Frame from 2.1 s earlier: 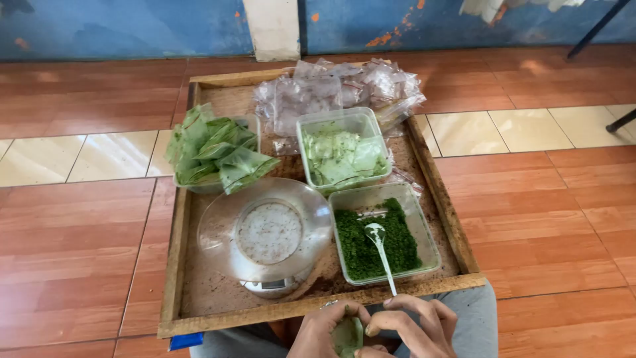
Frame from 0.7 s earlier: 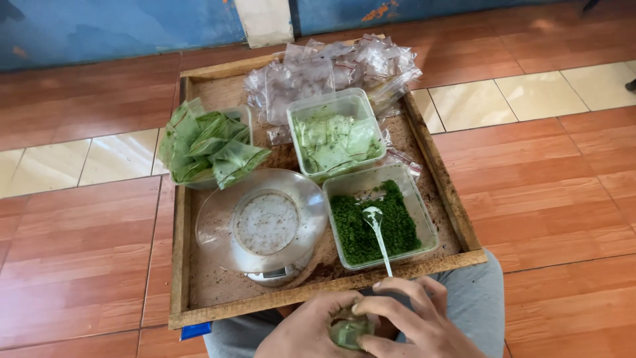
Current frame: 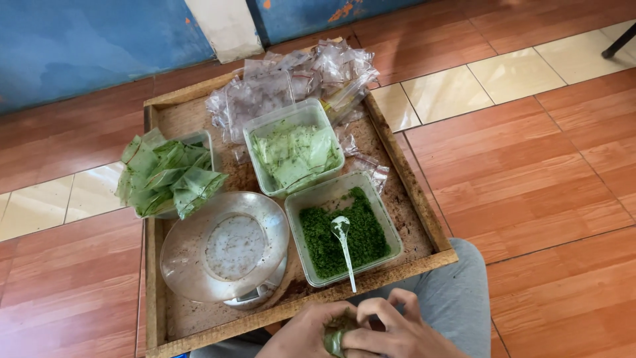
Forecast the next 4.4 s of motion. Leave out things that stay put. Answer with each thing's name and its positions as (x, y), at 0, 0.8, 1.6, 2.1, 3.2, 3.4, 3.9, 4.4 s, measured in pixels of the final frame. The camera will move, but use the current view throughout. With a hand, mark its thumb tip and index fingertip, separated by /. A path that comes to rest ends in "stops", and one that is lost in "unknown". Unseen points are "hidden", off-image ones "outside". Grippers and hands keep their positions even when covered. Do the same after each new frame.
white plastic spoon: (346, 250) (346, 250) (346, 250) (343, 246) (340, 251) (339, 249) (366, 227) (360, 225)
small green-stained plastic bag: (339, 336) (314, 357) (301, 344) (319, 326) (339, 334) (338, 334) (332, 326) (323, 319)
left hand: (367, 347)/(369, 332) outside (337, 351)/(330, 349) (352, 325)/(339, 326) (370, 331)/(360, 333) (372, 338)/(360, 309) (367, 326)/(349, 295) (357, 318)/(338, 286)
right hand: (348, 357)/(349, 351) outside (331, 253)/(355, 248) (329, 266)/(357, 251) (345, 244)/(364, 255) (344, 243)/(369, 252) (383, 233)/(373, 220) (371, 226)/(368, 215)

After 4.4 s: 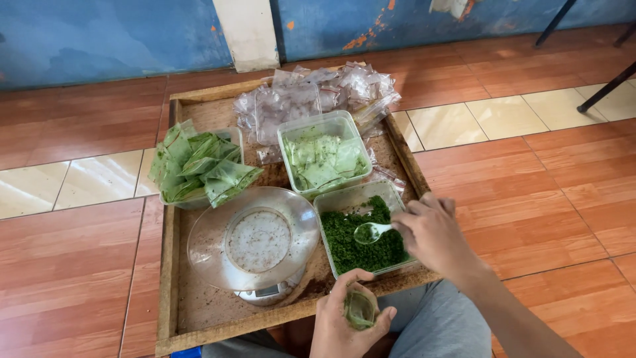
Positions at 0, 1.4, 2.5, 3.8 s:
white plastic spoon: (384, 229) (403, 252) (400, 264) (403, 262)
small green-stained plastic bag: (360, 308) (386, 257) (375, 288) (378, 277)
left hand: (395, 308)/(374, 278) (408, 271)/(402, 209) (418, 308)/(412, 239) (416, 297)/(403, 223)
right hand: (395, 230)/(392, 220) (410, 266)/(394, 258) (412, 266)/(400, 275) (417, 260)/(405, 271)

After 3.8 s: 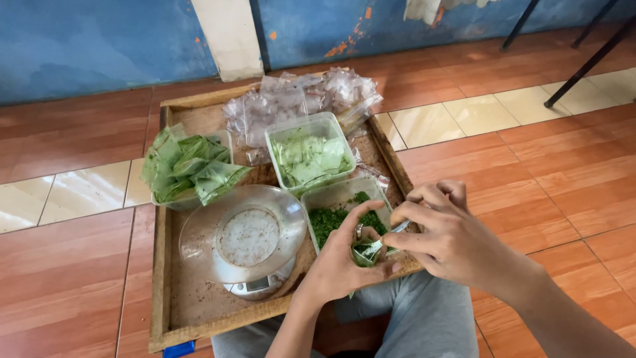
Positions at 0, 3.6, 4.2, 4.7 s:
white plastic spoon: (388, 237) (376, 223) (375, 222) (369, 225)
small green-stained plastic bag: (366, 253) hidden (305, 305) (309, 296)
left hand: (400, 268)/(387, 203) outside (335, 301)/(310, 253) (339, 290)/(315, 244)
right hand: (400, 236)/(390, 245) (384, 217)/(382, 219) (383, 221)/(380, 216) (379, 225)/(372, 217)

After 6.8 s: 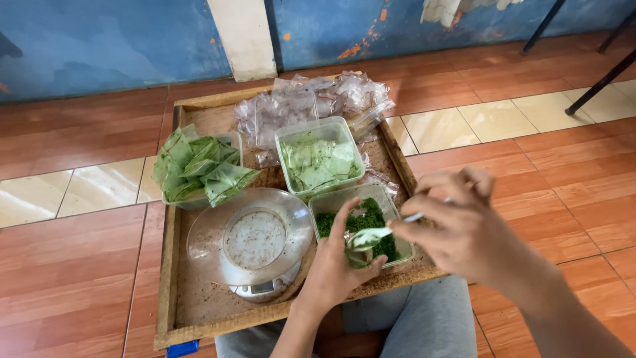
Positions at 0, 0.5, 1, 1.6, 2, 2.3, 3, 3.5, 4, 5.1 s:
white plastic spoon: (387, 231) (376, 231) (361, 240) (391, 202) (388, 213) (378, 231) (379, 232) (411, 199) (384, 226) (395, 205)
small green-stained plastic bag: (359, 255) (317, 258) (307, 251) (333, 243) (363, 233) (363, 242) (364, 242) (337, 245) (315, 243) (334, 239)
left hand: (387, 262)/(359, 198) (355, 259)/(316, 189) (343, 246)/(301, 189) (358, 247)/(313, 185) (381, 243)/(347, 179) (382, 251)/(359, 180) (390, 247)/(361, 185) (356, 233)/(327, 180) (343, 249)/(326, 187) (359, 246)/(323, 188)
right hand: (405, 228)/(392, 231) (383, 227)/(381, 223) (368, 235)/(366, 232) (408, 198)/(403, 192) (398, 213)/(399, 205) (389, 229)/(374, 233) (393, 233)/(385, 229) (425, 200)/(423, 193) (398, 223)/(396, 224) (412, 205)/(405, 197)

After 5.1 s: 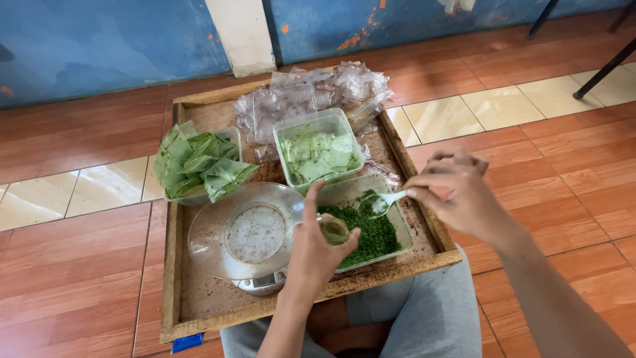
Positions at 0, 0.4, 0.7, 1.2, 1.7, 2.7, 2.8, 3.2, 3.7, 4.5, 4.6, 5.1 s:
white plastic spoon: (396, 197) (385, 209) (374, 220) (366, 217) (374, 214) (388, 209) (376, 219) (366, 234) (371, 239) stops
small green-stained plastic bag: (334, 233) (363, 224) (365, 231) (357, 224) (348, 226) (328, 229) (322, 238) (303, 224) (266, 232) (275, 251) stops
left hand: (359, 239)/(321, 182) (383, 230)/(349, 170) (382, 238)/(360, 175) (374, 227)/(347, 173) (373, 231)/(354, 175) (339, 208)/(310, 162) (320, 209)/(308, 160) (335, 226)/(305, 174) (299, 243)/(271, 186) (372, 311)/(370, 291) (380, 304)/(381, 286) (394, 315)/(389, 277)
right hand: (412, 197)/(405, 189) (398, 206)/(390, 203) (383, 231)/(372, 224) (377, 221)/(370, 215) (375, 236)/(366, 229) (398, 215)/(403, 205) (390, 221)/(391, 220) (367, 248)/(374, 235) (364, 251)/(372, 221) (361, 255)/(353, 230) (345, 252)/(340, 226) (305, 274)/(300, 266)

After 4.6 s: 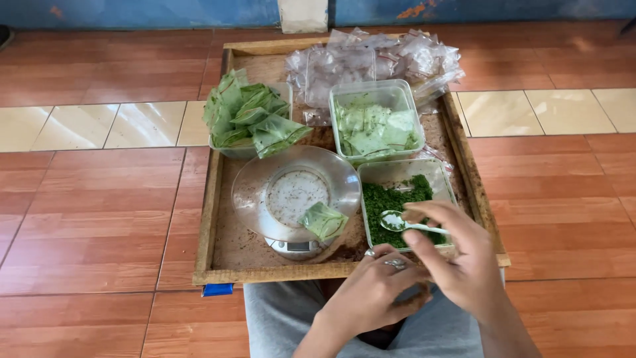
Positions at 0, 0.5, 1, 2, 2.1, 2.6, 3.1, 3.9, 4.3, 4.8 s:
small green-stained plastic bag: (323, 221) (323, 221) (317, 220) (250, 83) hidden hidden hidden hidden hidden hidden
small green-stained plastic bag: hidden hidden hidden hidden hidden hidden hidden (396, 120) (412, 212) (430, 232)
left hand: (428, 295)/(432, 277) (434, 308)/(431, 268) (430, 305)/(434, 267) (421, 284)/(437, 284) (423, 280)/(435, 280) (429, 286)/(443, 274) (434, 292)/(446, 267) (443, 288)/(452, 268) (435, 254)/(394, 186) (423, 233)/(439, 205)
right hand: (408, 236)/(405, 207) (351, 250)/(348, 241) (339, 239)/(341, 235) (248, 78)/(249, 77) (241, 97)/(250, 101) (275, 110)/(230, 90) (362, 117)/(371, 117) (388, 136)/(387, 129) (426, 219)/(427, 210) (444, 235)/(443, 233)

